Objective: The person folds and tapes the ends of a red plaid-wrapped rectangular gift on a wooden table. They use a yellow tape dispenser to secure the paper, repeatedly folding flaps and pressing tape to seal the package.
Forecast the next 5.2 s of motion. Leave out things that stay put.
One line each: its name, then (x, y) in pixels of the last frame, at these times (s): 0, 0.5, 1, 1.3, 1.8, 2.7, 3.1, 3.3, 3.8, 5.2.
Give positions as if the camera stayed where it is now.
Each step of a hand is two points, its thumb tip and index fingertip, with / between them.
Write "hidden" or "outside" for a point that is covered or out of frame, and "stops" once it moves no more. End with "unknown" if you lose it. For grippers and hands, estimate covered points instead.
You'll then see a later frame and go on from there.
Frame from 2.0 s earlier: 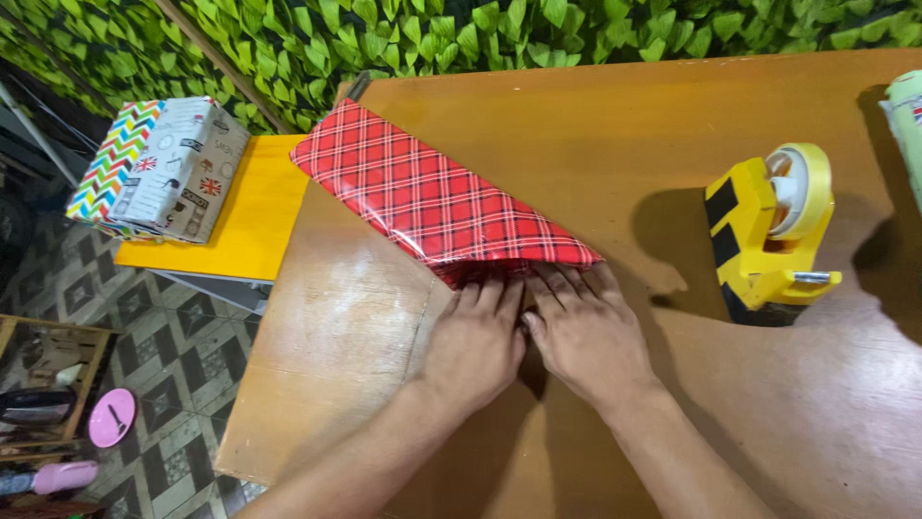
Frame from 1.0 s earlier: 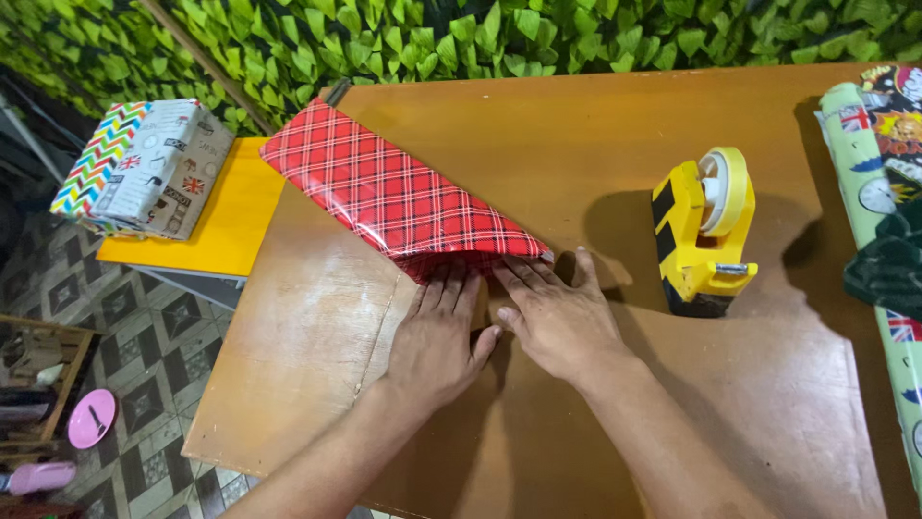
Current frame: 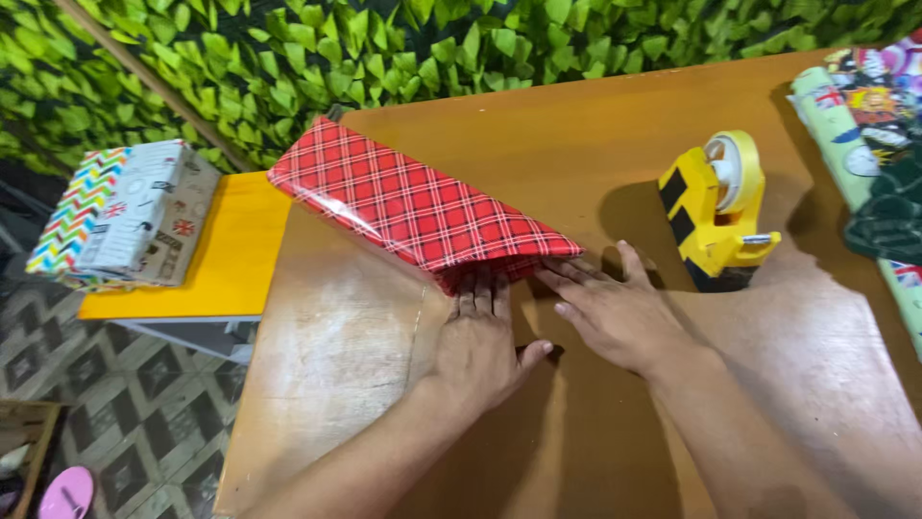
left hand: (543, 349)/(492, 276) (441, 290)/(440, 219) (450, 266)/(454, 216) (462, 266)/(467, 212) (461, 270)/(482, 226) (477, 249)/(480, 212) (480, 251)/(473, 198) (481, 250)/(473, 195) (477, 250)/(467, 194) (476, 245)/(463, 191)
right hand: (566, 308)/(548, 270) (492, 254)/(488, 274) (500, 245)/(478, 249) (512, 225)/(499, 246) (557, 229)/(528, 235) (517, 230)/(511, 220) (546, 211)/(531, 205) (535, 217)/(526, 206) (539, 232)/(521, 230) (489, 293)/(498, 249)

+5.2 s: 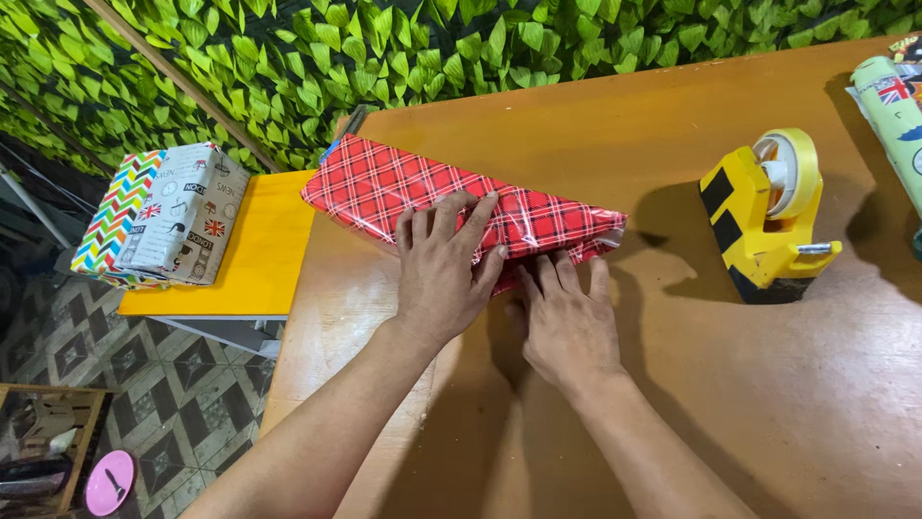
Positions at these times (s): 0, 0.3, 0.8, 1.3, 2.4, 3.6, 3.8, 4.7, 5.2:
red plaid-wrapped gift box: (445, 205) (443, 204) (438, 199) (429, 207) (419, 195) (392, 211) (400, 216) (402, 220) (412, 222)
left hand: (498, 251)/(485, 194) (496, 252)/(486, 194) (491, 249)/(492, 193) (452, 246)/(491, 201) (455, 251)/(495, 217) (477, 227)/(470, 206) (476, 233)/(472, 215) (475, 264)/(476, 239) (488, 271)/(488, 233)
right hand: (510, 301)/(520, 254) (501, 300)/(508, 253) (528, 279)/(520, 246) (556, 270)/(562, 246) (518, 249)/(518, 239) (498, 274)/(484, 270) (501, 280)/(489, 263) (508, 276)/(503, 266) (541, 267)/(527, 259)

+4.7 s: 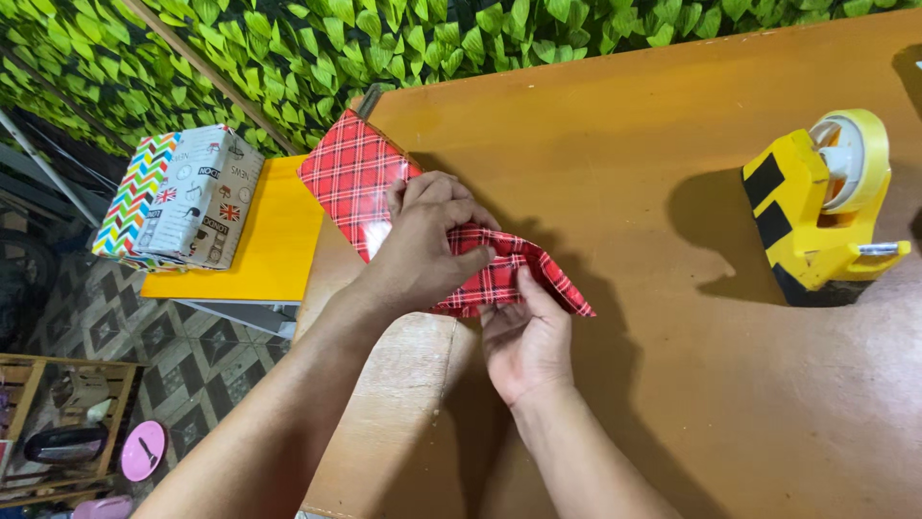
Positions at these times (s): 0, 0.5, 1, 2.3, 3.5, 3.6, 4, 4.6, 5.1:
red plaid-wrapped gift box: (411, 212) (422, 214) (422, 210) (422, 214) (415, 218) (414, 217) (410, 213) (458, 181) (452, 181)
left hand: (489, 260)/(491, 232) (503, 267)/(503, 226) (480, 255)/(498, 210) (495, 260)/(511, 221) (483, 256)/(507, 224) (503, 265)/(502, 233) (485, 248)/(507, 244) (422, 152)/(412, 121) (374, 95)/(395, 82)
right hand: (525, 271)/(520, 261) (561, 262)/(546, 253) (557, 292)/(545, 282) (524, 324)/(541, 300) (554, 273)/(554, 261) (525, 263)/(544, 259) (545, 259)/(542, 263) (538, 222)/(590, 102) (438, 111)/(502, 119)

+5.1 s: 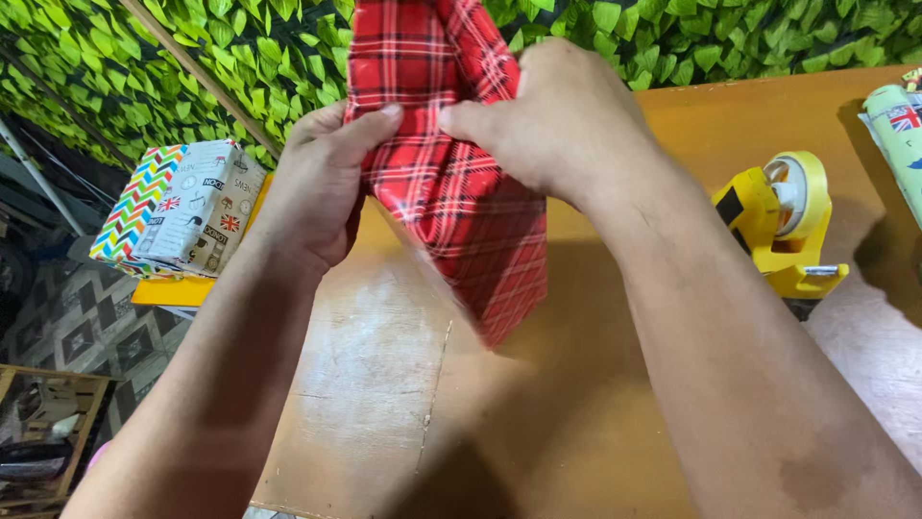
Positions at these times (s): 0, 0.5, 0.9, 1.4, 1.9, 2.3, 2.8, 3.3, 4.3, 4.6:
red plaid-wrapped gift box: (458, 187) (449, 184) (443, 185) (449, 192) (453, 194) (458, 204) (463, 204) (452, 225) (448, 217) (449, 216)
left hand: (397, 110)/(416, 101) (404, 117)/(407, 95) (390, 115)/(399, 103) (379, 104)/(410, 105) (405, 105)/(415, 92) (410, 100)/(418, 85) (390, 120)/(419, 115) (387, 137)/(406, 91) (400, 176)/(331, 68) (395, 174)/(390, 112)
right hand: (451, 127)/(504, 138) (441, 129)/(472, 115) (432, 136)/(465, 119) (426, 120)/(470, 103) (438, 123)/(481, 96) (449, 101)/(484, 75) (435, 91)/(478, 36) (421, 136)/(431, 128) (439, 63)/(476, 96) (453, 70)/(482, 97)

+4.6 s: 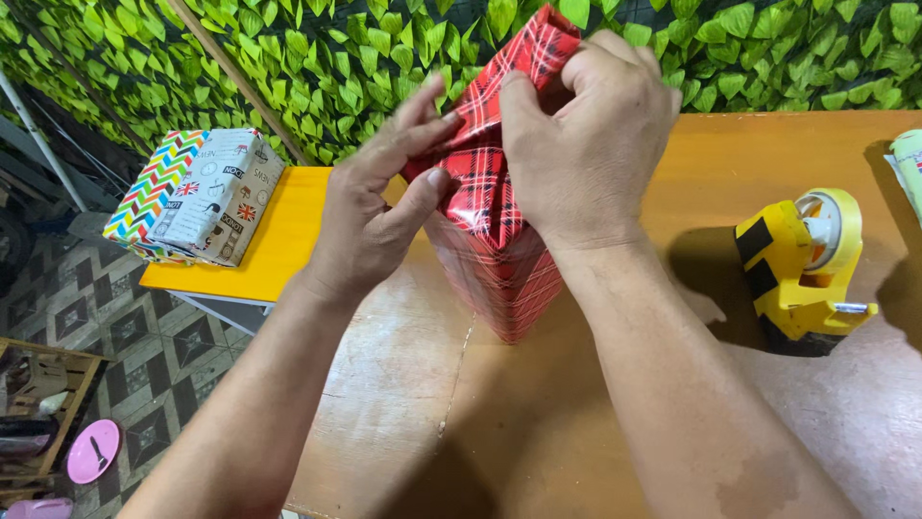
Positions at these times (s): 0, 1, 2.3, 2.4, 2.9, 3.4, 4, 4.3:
red plaid-wrapped gift box: (494, 223) (508, 214) (507, 225) (507, 222) (495, 209) (432, 187) (514, 214) (525, 232)
left hand: (444, 177)/(447, 116) (418, 177)/(479, 136) (429, 181)/(491, 136) (431, 178)/(492, 135) (400, 185)/(451, 136) (367, 168)/(357, 83) (469, 302)/(514, 281) (493, 253)/(516, 227)
right hand: (515, 81)/(542, 110) (566, 79)/(538, 43) (499, 169)/(506, 97) (530, 164)/(525, 106) (573, 102)/(555, 123) (466, 148)/(467, 125) (577, 296)/(535, 278) (569, 238)/(548, 223)

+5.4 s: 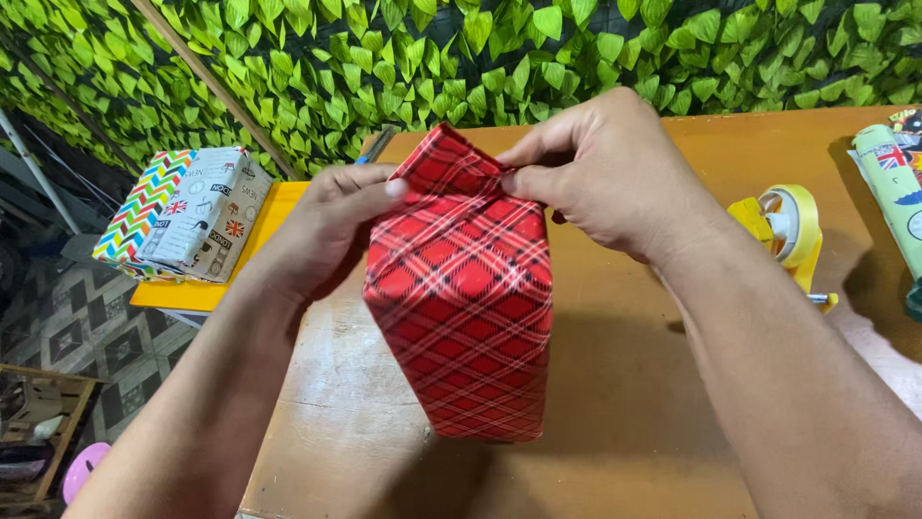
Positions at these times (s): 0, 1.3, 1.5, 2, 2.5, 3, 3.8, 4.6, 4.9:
red plaid-wrapped gift box: (464, 296) (457, 328) (459, 334) (470, 334) (477, 319) (488, 311) (462, 219) (458, 238) (462, 233)
left hand: (400, 190)/(431, 187) (385, 388)/(312, 202) (387, 433)/(270, 177) (370, 242)/(382, 226) (362, 216)/(377, 206) (440, 353)/(392, 193) (459, 253)/(436, 153) (446, 261)/(409, 158) (450, 267)/(412, 164)
right hand: (516, 187)/(504, 170) (491, 378)/(458, 248) (493, 379)/(459, 252) (505, 387)/(464, 251) (501, 335)/(439, 231) (519, 313)/(468, 218) (488, 247)/(456, 163) (433, 198)/(435, 121) (462, 145)/(477, 86)

